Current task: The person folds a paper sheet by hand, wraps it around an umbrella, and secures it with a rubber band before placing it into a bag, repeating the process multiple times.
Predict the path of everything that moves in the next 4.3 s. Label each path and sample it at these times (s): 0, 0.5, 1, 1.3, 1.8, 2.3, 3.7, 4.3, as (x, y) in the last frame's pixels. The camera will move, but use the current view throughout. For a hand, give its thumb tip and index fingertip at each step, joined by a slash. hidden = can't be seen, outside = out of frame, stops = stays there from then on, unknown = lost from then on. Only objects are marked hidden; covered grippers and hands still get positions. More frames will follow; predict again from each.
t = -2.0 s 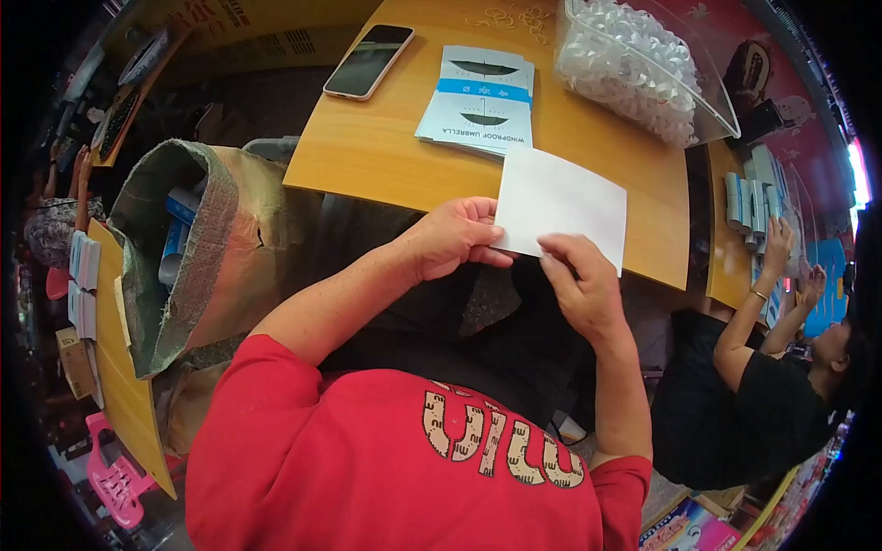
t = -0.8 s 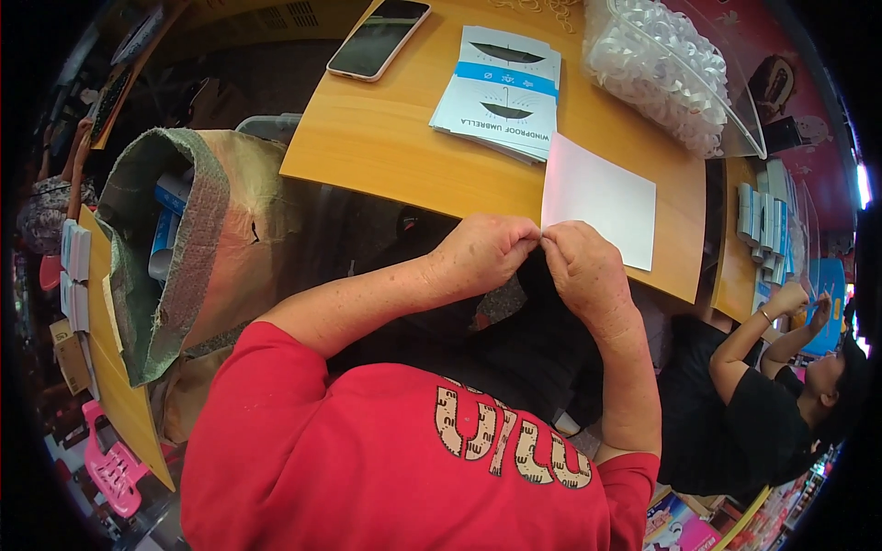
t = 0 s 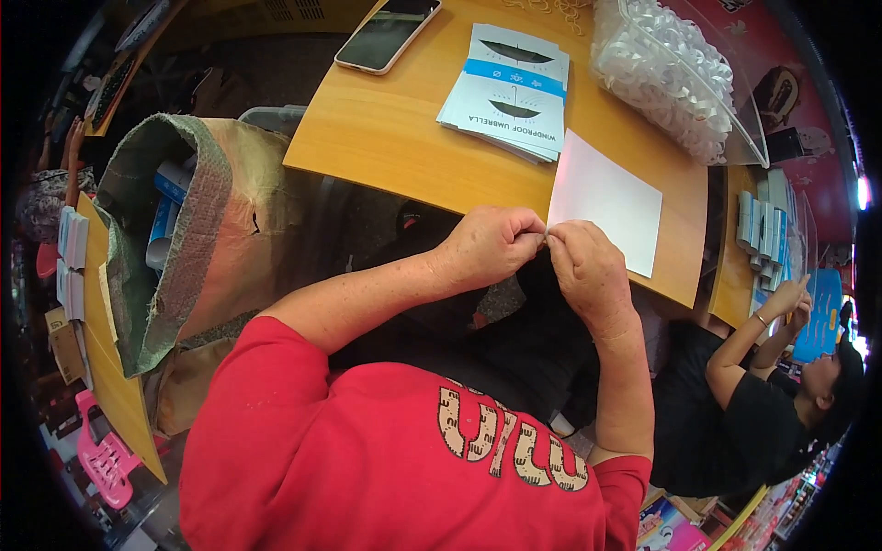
printed umbrella paper sleeve: (605, 204) (604, 201) (603, 199) (603, 197) (599, 195) (600, 194) (541, 369) (531, 354)
left hand: (539, 239)/(539, 239) (540, 240)/(538, 239) (539, 238)/(538, 239) (540, 240)/(538, 239) (543, 240)/(540, 240) (542, 238)/(539, 238) (520, 373)/(539, 374) (498, 341)/(505, 302)

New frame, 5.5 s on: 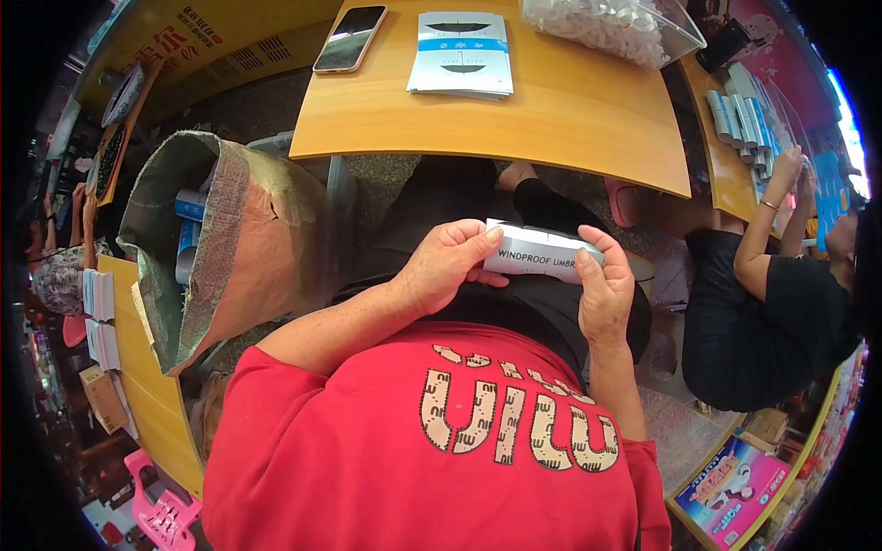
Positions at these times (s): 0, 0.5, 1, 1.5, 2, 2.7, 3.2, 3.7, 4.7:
printed umbrella paper sleeve: (543, 252) (546, 257) (543, 259) (535, 256) (535, 260) (537, 261) (529, 252) (530, 254) (516, 257)
left hand: (496, 229)/(512, 239) (498, 228)/(514, 241) (514, 257)/(525, 249) (515, 257)/(529, 251) (515, 274)/(527, 257) (522, 266)/(535, 265) (517, 256)/(520, 247) (521, 255)/(522, 245) (493, 241)/(499, 228)
right hand: (585, 249)/(584, 240) (587, 254)/(589, 240) (591, 254)/(590, 248) (576, 263)/(576, 242) (576, 264)/(577, 250) (586, 257)/(583, 248) (576, 253)/(573, 244) (579, 256)/(577, 247) (574, 296)/(569, 283)

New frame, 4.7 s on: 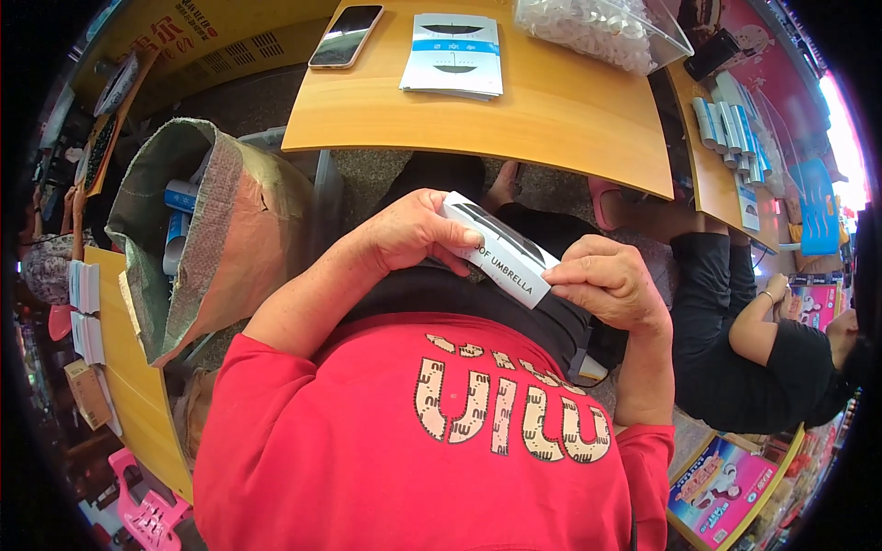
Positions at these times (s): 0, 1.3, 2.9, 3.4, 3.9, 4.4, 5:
printed umbrella paper sleeve: (502, 249) (512, 214) (508, 241) (513, 137) (546, 165) (347, 93) (176, 206)
white adhesive backing strip: hidden (497, 197) (621, 48) hidden hidden hidden hidden
left hand: (480, 234)/(486, 223) (489, 205)/(493, 194) (497, 205)/(493, 222) (474, 122)/(497, 128) (509, 144)/(531, 149) (257, 128)/(275, 130) (368, 159)/(370, 151)
right hand: (558, 288)/(554, 275) (579, 243)/(587, 220) (638, 60)/(630, 65) (580, 83)/(593, 60) (607, 166)/(614, 138) (604, 185)/(597, 165) (580, 215)/(572, 203)

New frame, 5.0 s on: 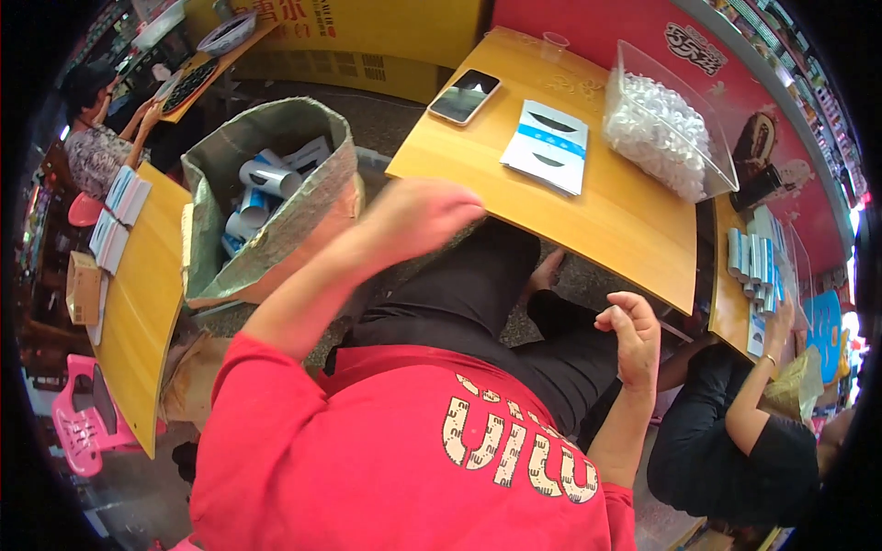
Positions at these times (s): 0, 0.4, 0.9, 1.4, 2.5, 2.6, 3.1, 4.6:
printed umbrella paper sleeve: (550, 143) (551, 148) (630, 189) (612, 219) (615, 216) (618, 214) (617, 215) (623, 223)
left hand: (475, 215)/(474, 208) (522, 179)/(519, 171) (568, 170)/(568, 182) (568, 242)/(570, 245) (570, 254)/(567, 258) (570, 251)/(568, 256) (572, 256)/(569, 259) (572, 258)/(569, 263)
right hand: (615, 310)/(611, 299) (618, 324)/(613, 314) (627, 298)/(623, 283) (597, 252)/(596, 247) (581, 252)/(585, 256) (585, 251)/(589, 257) (586, 256)/(588, 257) (587, 260)/(592, 263)

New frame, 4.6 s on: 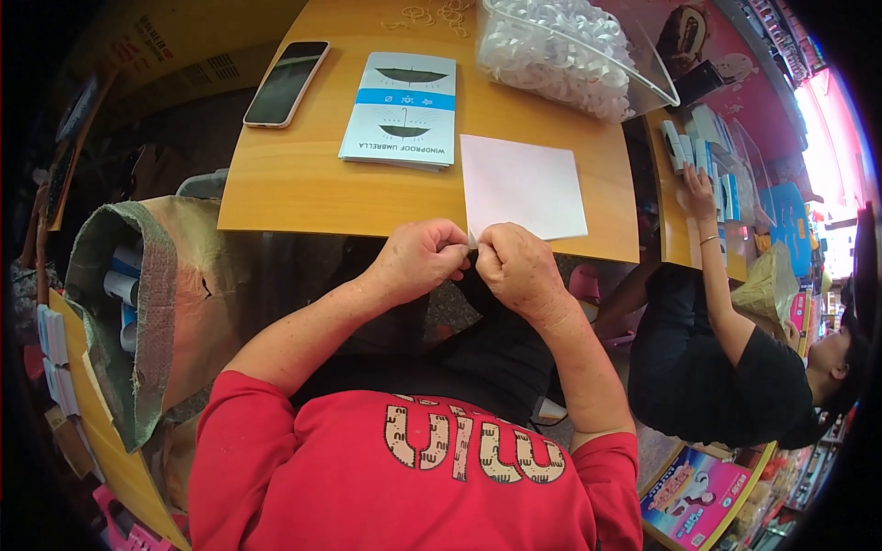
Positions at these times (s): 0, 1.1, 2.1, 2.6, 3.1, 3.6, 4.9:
printed umbrella paper sleeve: (522, 189) (515, 350) (492, 364) (480, 357) (477, 359) (480, 361) (452, 382)
left hand: (465, 248)/(464, 254) (460, 342)/(478, 339) (453, 378)/(467, 355) (455, 374)/(470, 357) (449, 369)/(467, 356) (459, 381)/(470, 361) (429, 373)/(445, 354)
right hand: (485, 247)/(493, 248) (556, 352)/(568, 339) (519, 390)/(549, 369) (515, 378)/(534, 352) (514, 377)/(527, 351) (517, 376)/(525, 358) (502, 430)/(497, 429)

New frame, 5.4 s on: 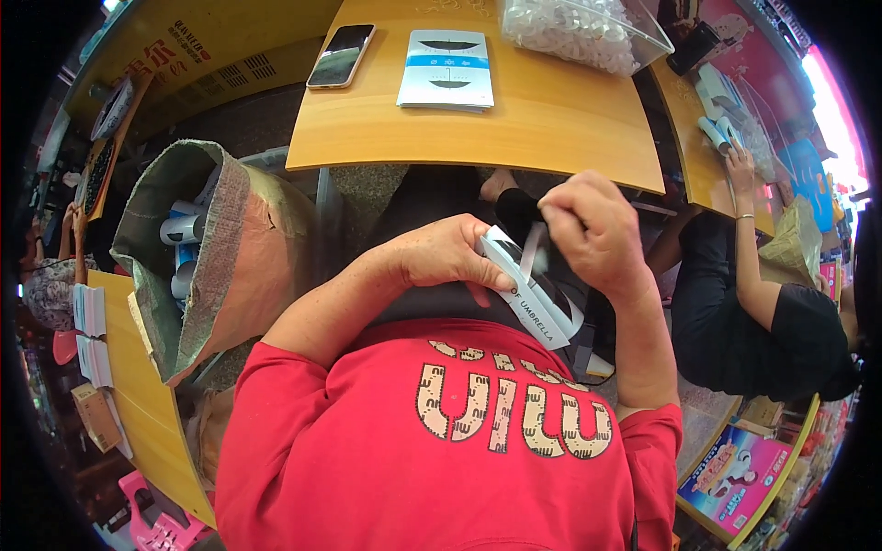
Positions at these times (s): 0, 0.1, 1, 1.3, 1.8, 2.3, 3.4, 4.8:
printed umbrella paper sleeve: (531, 287) (525, 271) (520, 219) (518, 215) (524, 215) (539, 222) (520, 256) (276, 90)
white adhesive backing strip: (532, 248) (526, 258) (518, 220) (520, 225) (525, 228) (533, 217) (632, 56) hidden
left hand: (511, 284)/(521, 275) (505, 269)/(515, 258) (501, 234)/(510, 220) (499, 232)/(509, 218) (506, 233)/(516, 215) (495, 202)/(514, 206) (511, 233)/(507, 239) (202, 130)/(221, 134)
right hand: (558, 212)/(556, 208) (581, 207)/(578, 198) (582, 235)/(589, 234) (580, 233)/(589, 235) (588, 226)/(598, 201) (593, 228)/(604, 210) (648, 63)/(640, 69) (606, 147)/(594, 124)

